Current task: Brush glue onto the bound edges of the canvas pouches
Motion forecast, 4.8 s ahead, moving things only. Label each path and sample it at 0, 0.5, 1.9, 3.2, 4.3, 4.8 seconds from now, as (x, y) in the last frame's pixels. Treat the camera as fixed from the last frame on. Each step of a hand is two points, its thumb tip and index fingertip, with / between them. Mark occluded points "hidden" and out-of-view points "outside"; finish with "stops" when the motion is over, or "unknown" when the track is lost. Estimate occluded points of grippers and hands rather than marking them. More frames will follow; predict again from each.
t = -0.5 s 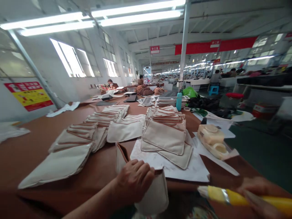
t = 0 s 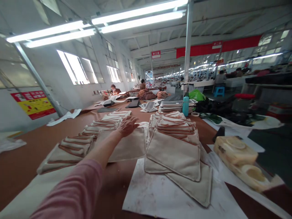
canvas pouch with brown trim: (125, 145) (122, 149) stops
canvas pouch with brown trim: (173, 155) (176, 150) outside outside hidden hidden
left hand: (139, 124)/(139, 122) (181, 142)/(184, 137) (213, 179)/(212, 181) outside unknown

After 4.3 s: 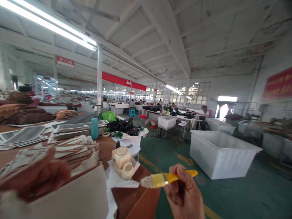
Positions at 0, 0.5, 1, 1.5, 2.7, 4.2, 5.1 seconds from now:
yellow glue brush: (170, 178) (156, 188) (156, 194) (150, 195) (154, 198) hidden hidden
canvas pouch with brown trim: outside outside outside outside outside outside (30, 212)
right hand: (179, 169)/(176, 177) (164, 178)/(159, 187) (163, 183)/(159, 192) (151, 185)/(150, 192) (146, 194)/(145, 203) unknown

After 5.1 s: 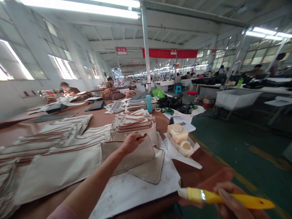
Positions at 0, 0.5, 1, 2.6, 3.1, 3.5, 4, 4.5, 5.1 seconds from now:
yellow glue brush: hidden outside outside hidden (255, 181) (194, 143) (202, 149) (213, 159) outside
canvas pouch with brown trim: (128, 155) outside outside hidden outside (139, 205) (130, 210) outside outside
left hand: (144, 139)/(142, 143) (158, 199)/(155, 209) outside (151, 159)/(155, 171) (129, 168)/(126, 169) (147, 172)/(145, 172) (147, 176)/(147, 178) (150, 189)/(155, 187) outside/(161, 212)

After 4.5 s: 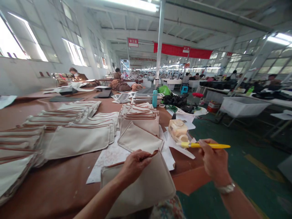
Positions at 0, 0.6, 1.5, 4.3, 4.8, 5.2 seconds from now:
yellow glue brush: (204, 145) (200, 170) (195, 188) (227, 176) (205, 178) (195, 183)
canvas pouch with brown trim: (141, 182) (146, 199) (131, 164) (71, 151) stops
canvas pouch with brown trim: (140, 139) (140, 139) (140, 139) (144, 145) (148, 196) (146, 204)
left hand: (151, 159)/(154, 159) (154, 174)/(158, 172) (152, 186)/(155, 185) (158, 141)/(158, 140) (162, 174)/(162, 175) (159, 185)/(158, 182)
right hand: (201, 141)/(199, 145) (191, 162)/(190, 169) (191, 184)/(193, 197) (222, 168)/(219, 171) (199, 168)/(197, 176) (193, 175)/(192, 183)

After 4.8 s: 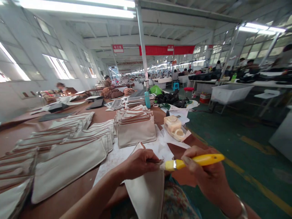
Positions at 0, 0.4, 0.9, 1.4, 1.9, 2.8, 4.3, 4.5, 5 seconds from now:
yellow glue brush: (192, 162) (183, 168) (196, 162) (182, 178) (181, 179) (185, 127) (181, 151) (174, 157) (191, 159)
canvas pouch with brown trim: (146, 189) (146, 195) (146, 185) (144, 193) (144, 190) hidden (138, 201) (139, 204) (131, 206)
left hand: (159, 168)/(159, 169) (157, 178)/(157, 176) (160, 183)/(153, 184) (155, 193)/(150, 194) (152, 197)/(148, 197) unknown
right hand: (186, 155)/(186, 162) (181, 162)/(181, 169) (191, 156)/(190, 163) (180, 170)/(181, 178) (178, 168)/(181, 176) (182, 125)/(184, 128) (173, 147)/(175, 154) (173, 151)/(175, 158) (183, 153)/(185, 160)

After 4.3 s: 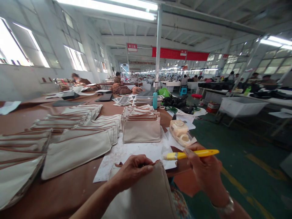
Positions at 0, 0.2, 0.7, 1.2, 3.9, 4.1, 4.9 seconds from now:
yellow glue brush: (192, 155) (184, 159) (202, 164) (202, 175) (245, 195) (228, 178) (213, 154)
canvas pouch with brown trim: (144, 195) (144, 197) (137, 197) (139, 173) (80, 156) stops
canvas pouch with brown trim: (141, 131) (141, 131) (141, 131) (141, 131) (149, 156) (149, 156) (152, 161)
left hand: (154, 167)/(154, 169) (154, 171)/(154, 173) (156, 187)/(158, 190) (156, 199)/(157, 196) (161, 151)/(158, 150) (162, 153)/(162, 154) (164, 161)/(163, 162)
right hand: (184, 149)/(185, 157) (184, 152)/(185, 160) (195, 156)/(195, 164) (192, 167)/(194, 176) (239, 183)/(235, 186) (226, 170)/(222, 173) (201, 152)/(198, 149)

